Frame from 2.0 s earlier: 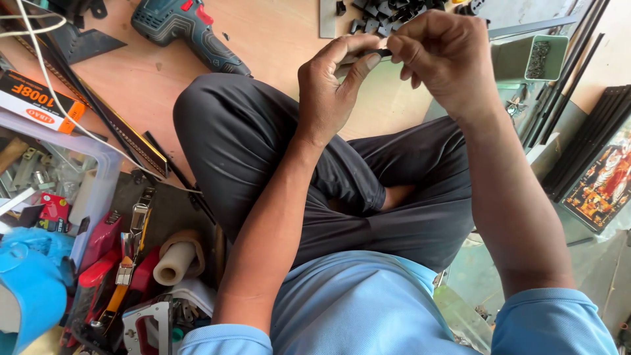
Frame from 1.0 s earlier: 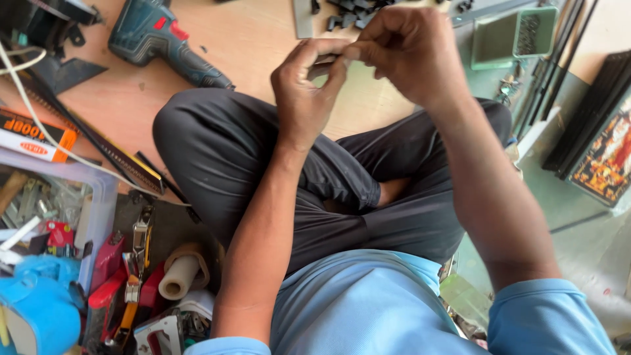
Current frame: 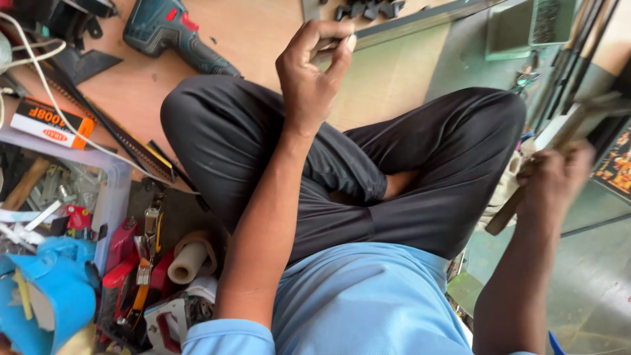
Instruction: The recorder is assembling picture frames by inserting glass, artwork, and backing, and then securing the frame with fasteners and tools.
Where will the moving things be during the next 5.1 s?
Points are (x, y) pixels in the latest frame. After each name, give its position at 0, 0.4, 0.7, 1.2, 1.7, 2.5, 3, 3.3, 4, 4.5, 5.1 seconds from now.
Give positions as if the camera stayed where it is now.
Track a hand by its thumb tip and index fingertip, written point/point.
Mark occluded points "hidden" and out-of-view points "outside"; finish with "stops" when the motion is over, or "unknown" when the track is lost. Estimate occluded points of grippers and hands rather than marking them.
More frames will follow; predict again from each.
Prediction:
black-edged picture frame with orange artwork: (424, 20) (390, 29) (412, 20) (417, 9) (431, 7) (337, 51) (316, 34) (308, 35) (307, 31) (307, 32) (313, 33)
wooden-handled hammer: (557, 148) (458, 63) (477, 45) (407, 36) (573, 58) hidden hidden hidden hidden hidden hidden
left hand: (349, 36)/(347, 28) (357, 36)/(356, 29) (357, 38)/(356, 31) (349, 30)/(346, 13) (355, 30)/(347, 15) (336, 44)/(339, 30) (436, 79)/(391, 40) (426, 71)/(388, 39) (430, 73)/(391, 40) (431, 80)/(409, 39) (416, 70)/(420, 53)
right hand: (548, 155)/(561, 143) (454, 92)/(467, 68) (478, 84)/(486, 53) (430, 76)/(429, 45) (543, 94)/(558, 86) (489, 31)/(495, 19) (434, 21)/(438, 7) (434, 58)/(434, 46) (415, 73)/(418, 56) (438, 64)/(417, 54) (559, 14)/(552, 19)

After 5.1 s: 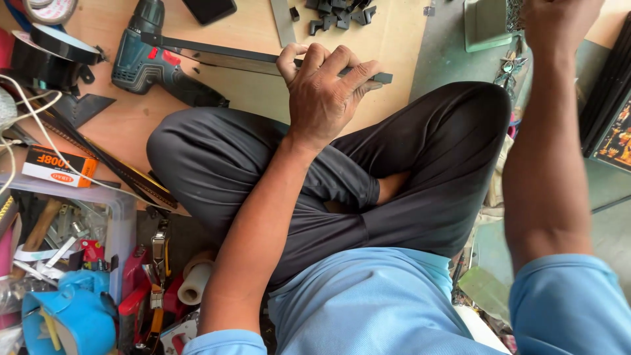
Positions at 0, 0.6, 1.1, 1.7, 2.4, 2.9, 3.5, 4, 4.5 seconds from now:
black-edged picture frame with orange artwork: (268, 61) (265, 63) (261, 61) (257, 54) (265, 56) (260, 55) (263, 56) (279, 59) (261, 62)
black plastic corner piece: (384, 78) (384, 79) (379, 77) (381, 73) (373, 74) (365, 73) (367, 73) (385, 73) (380, 75)
left hand: (378, 81)/(378, 65) (373, 78)/(377, 66) (373, 78)/(373, 64) (383, 67)/(363, 63) (387, 81)/(366, 59) (382, 82)/(367, 65) (381, 79)/(366, 62) (391, 78)/(373, 57) (387, 79)/(365, 62)
right hand: outside outside/(538, 1) outside (496, 15)/(491, 24) (379, 69)/(380, 64) (376, 75)/(377, 71) (377, 74)/(378, 65) (527, 142)/(527, 127) (525, 149)/(532, 134)

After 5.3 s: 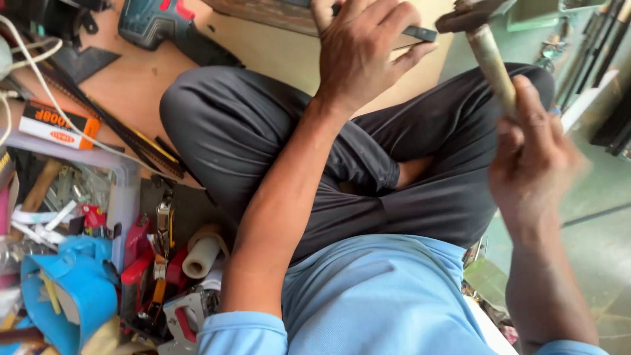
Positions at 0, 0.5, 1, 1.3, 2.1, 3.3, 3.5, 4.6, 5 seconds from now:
black-edged picture frame with orange artwork: (301, 14) (305, 15) (301, 21) (307, 26) (332, 0) outside outside (479, 0) outside
wooden-handled hammer: (491, 61) (545, 145) hidden hidden hidden hidden hidden hidden hidden
black plastic corner piece: (427, 35) (427, 41) (426, 47) hidden hidden outside outside outside outside
left hand: (433, 52)/(411, 32) (413, 42)/(411, 28) (447, 54)/(417, 36) (440, 54)/(412, 46) (466, 23)/(449, 20) outside outside outside outside
right hand: (534, 130)/(543, 104) (535, 145)/(545, 133) outside (610, 12)/(594, 5) outside outside outside outside outside

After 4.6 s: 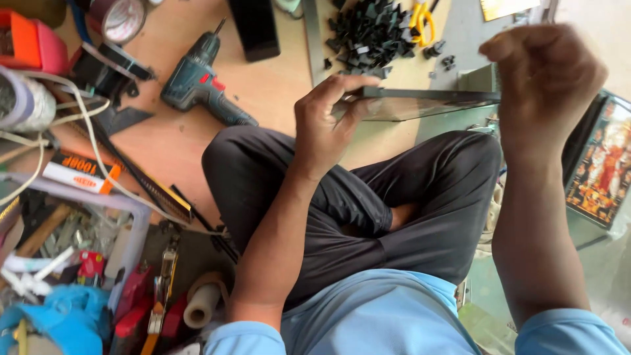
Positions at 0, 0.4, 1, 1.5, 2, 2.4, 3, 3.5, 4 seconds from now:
black-edged picture frame with orange artwork: (429, 102) (424, 97) (423, 98) (441, 107) (438, 110) (436, 113) (429, 114) (419, 116) (431, 108)
wooden-handled hammer: hidden hidden hidden hidden hidden hidden (528, 132) (456, 119) hidden
left hand: (379, 98)/(374, 80) (364, 93)/(371, 78) (370, 98)/(373, 83) (377, 102)/(377, 101) (368, 99)/(372, 101) (371, 99)/(375, 102) (371, 101)/(373, 105) (372, 106)/(368, 91) (370, 102)/(367, 90)
right hand: (496, 36)/(497, 43) (385, 86)/(390, 80) (377, 86)/(377, 80) (497, 123)/(515, 101) (480, 196)/(491, 188) (570, 182)/(545, 201) (534, 188)/(545, 158) (516, 180)/(507, 163) (579, 165)/(584, 162)

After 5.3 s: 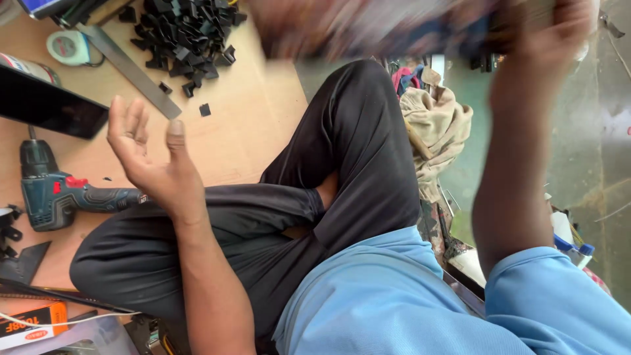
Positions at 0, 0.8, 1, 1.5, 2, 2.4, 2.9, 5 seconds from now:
picture frame with blue deity artwork: hidden hidden hidden outside outside outside (99, 125) (129, 98)
left hand: (183, 122)/(125, 106) (194, 113)/(166, 97) (121, 45)/(83, 34) outside outside outside (155, 96)/(160, 79) (221, 76)/(200, 57)
right hand: (513, 9)/(515, 6) (522, 82)/(526, 76) unknown

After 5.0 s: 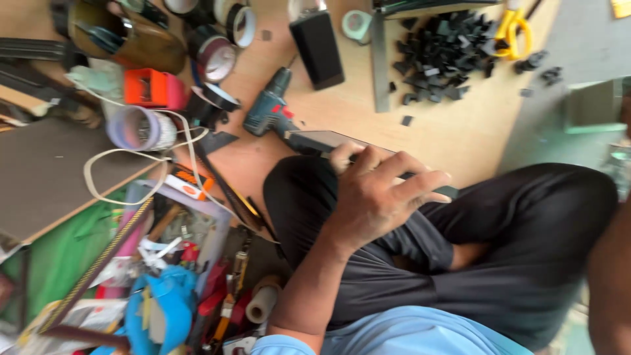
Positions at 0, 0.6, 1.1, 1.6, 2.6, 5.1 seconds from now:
picture frame with blue deity artwork: (365, 158) (354, 140) (352, 151) (347, 162) (322, 155) (381, 215)
black plastic corner piece: (449, 192) (445, 177) (436, 173) (432, 191) (421, 189) hidden
left hand: (446, 195)/(445, 175) (424, 171)/(437, 162) (422, 174)/(433, 156) (442, 202)/(420, 168) (432, 198)/(420, 172) (484, 289)/(489, 286)

